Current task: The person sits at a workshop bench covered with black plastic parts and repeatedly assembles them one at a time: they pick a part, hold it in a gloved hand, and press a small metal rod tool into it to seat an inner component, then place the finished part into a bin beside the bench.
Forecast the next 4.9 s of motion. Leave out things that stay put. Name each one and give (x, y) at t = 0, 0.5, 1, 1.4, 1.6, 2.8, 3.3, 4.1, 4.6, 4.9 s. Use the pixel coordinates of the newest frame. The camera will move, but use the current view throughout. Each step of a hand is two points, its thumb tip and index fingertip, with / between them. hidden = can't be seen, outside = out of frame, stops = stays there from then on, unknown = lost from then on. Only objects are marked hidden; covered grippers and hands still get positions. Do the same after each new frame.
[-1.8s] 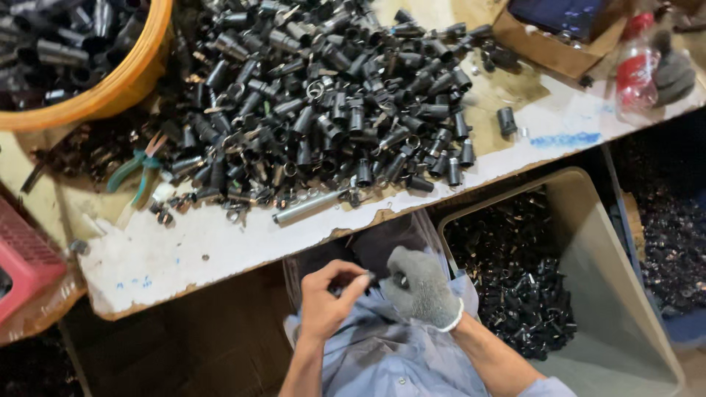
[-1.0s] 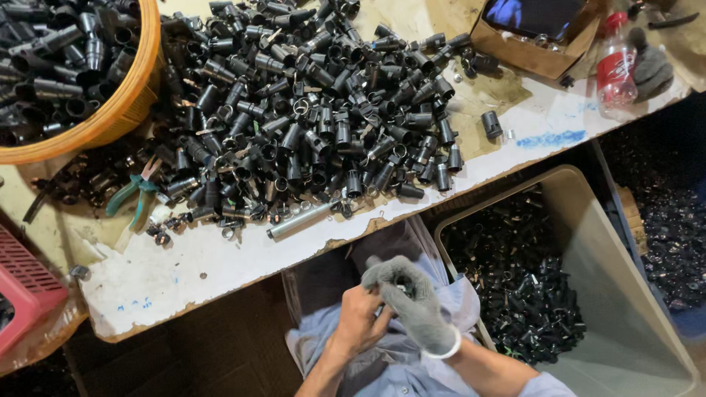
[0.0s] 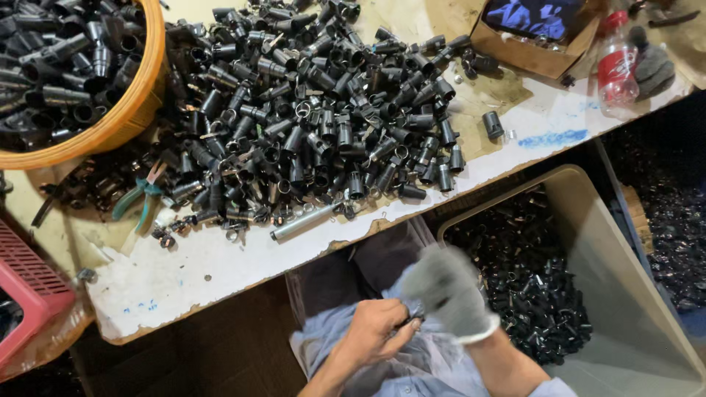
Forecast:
black plastic cylindrical housing: (435, 300) (383, 293) (397, 292) (397, 290) (397, 289) (399, 284) (372, 279) (383, 310) (378, 321) (381, 305)
small black inner component: (410, 318) (360, 288) (370, 298) (380, 305) (379, 305) (387, 309) (362, 303) hidden hidden (367, 325)
left hand: (412, 324)/(397, 324) (362, 287)/(365, 303) (386, 298)/(375, 296) (393, 307)/(379, 305) (393, 306)/(376, 311) (400, 309)/(377, 317) (373, 287)/(369, 304) (389, 322)/(387, 308) (397, 336)/(387, 301) (391, 317)/(385, 294)
right hand: (438, 254)/(440, 283) (374, 299)/(373, 293) (385, 299)/(388, 290) (387, 295)/(389, 284) (382, 294)/(388, 290) (389, 251)/(387, 252) (381, 264)/(372, 247) (387, 341)/(374, 325) (369, 356)/(365, 330) (377, 319)/(368, 308)

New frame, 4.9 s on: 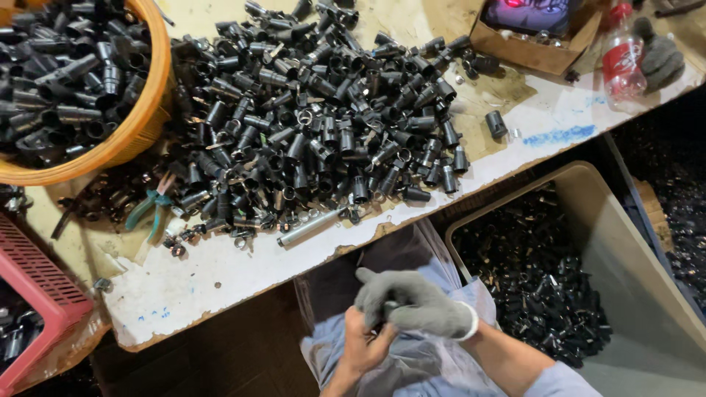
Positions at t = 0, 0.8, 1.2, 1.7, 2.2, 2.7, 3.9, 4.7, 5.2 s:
black plastic cylindrical housing: (387, 309) (386, 202) (388, 207) (402, 232) (418, 280) (426, 273) (445, 241) (407, 220) (393, 207)
small black inner component: (374, 329) hidden hidden (217, 251) stops
small dark metal-tipped insert: hidden hidden hidden hidden (394, 293) (401, 293) (263, 266) (258, 250) (254, 250)
left hand: (397, 321)/(392, 298) (223, 233)/(219, 233) (223, 236)/(218, 234) (344, 263)/(323, 248) (402, 296)/(388, 301) (407, 298)/(396, 300) (270, 254)/(267, 254) (264, 233)/(252, 236) (258, 235)/(248, 237)
right hand: (382, 323)/(373, 311) (363, 204)/(373, 193) (365, 207)/(375, 194) (381, 230)/(381, 230) (399, 283)/(403, 282) (406, 272)/(407, 273) (456, 228)/(440, 228) (416, 216)/(406, 207) (369, 208)/(379, 192)

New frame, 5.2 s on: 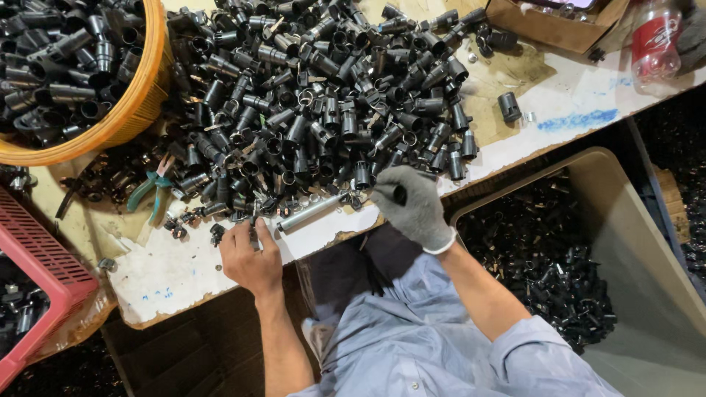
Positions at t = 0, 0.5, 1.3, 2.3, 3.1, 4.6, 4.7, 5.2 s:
silver metal rod tool: (310, 213) (310, 213) (310, 213) (310, 213) (297, 217) (286, 267) (288, 267) (318, 237)
black plastic cylindrical housing: (396, 194) (398, 196) (420, 182) (423, 176) (413, 192) (341, 218) (336, 214) (361, 202)
small dark metal-tipped insert: (255, 234) (253, 236) (380, 219) (394, 200) hidden hidden hidden hidden
left hand: (258, 220)/(249, 221) (255, 223)/(248, 222) (386, 218)/(380, 212) (405, 195)/(401, 192) (310, 222)/(301, 209) (290, 280)/(279, 257) (291, 280)/(276, 258) (320, 257)/(312, 241)
right hand: (371, 194)/(381, 178) (376, 200)/(383, 183) (404, 185)/(401, 185) (410, 178)/(406, 177) (388, 205)/(393, 189) (331, 224)/(328, 208) (327, 218)/(325, 207) (340, 197)/(342, 195)

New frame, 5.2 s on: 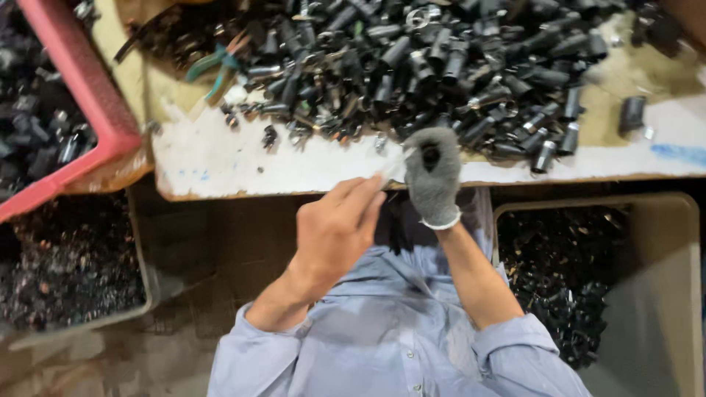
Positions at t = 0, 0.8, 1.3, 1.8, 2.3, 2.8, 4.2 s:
silver metal rod tool: (386, 175) (404, 177) (404, 178) (407, 179) (412, 174) (418, 168) (426, 168)
left hand: (378, 196)/(377, 177) (404, 193)/(400, 176) (402, 197)/(401, 178) (405, 199)/(403, 179) (407, 193)/(407, 175) (414, 184)/(415, 169) (425, 187)/(425, 165)
right hand: (410, 144)/(414, 142) (409, 156)/(420, 144) (408, 159)/(419, 148) (418, 159)/(428, 149) (408, 158)/(417, 147) (406, 159)/(419, 147) (416, 159)/(402, 158)

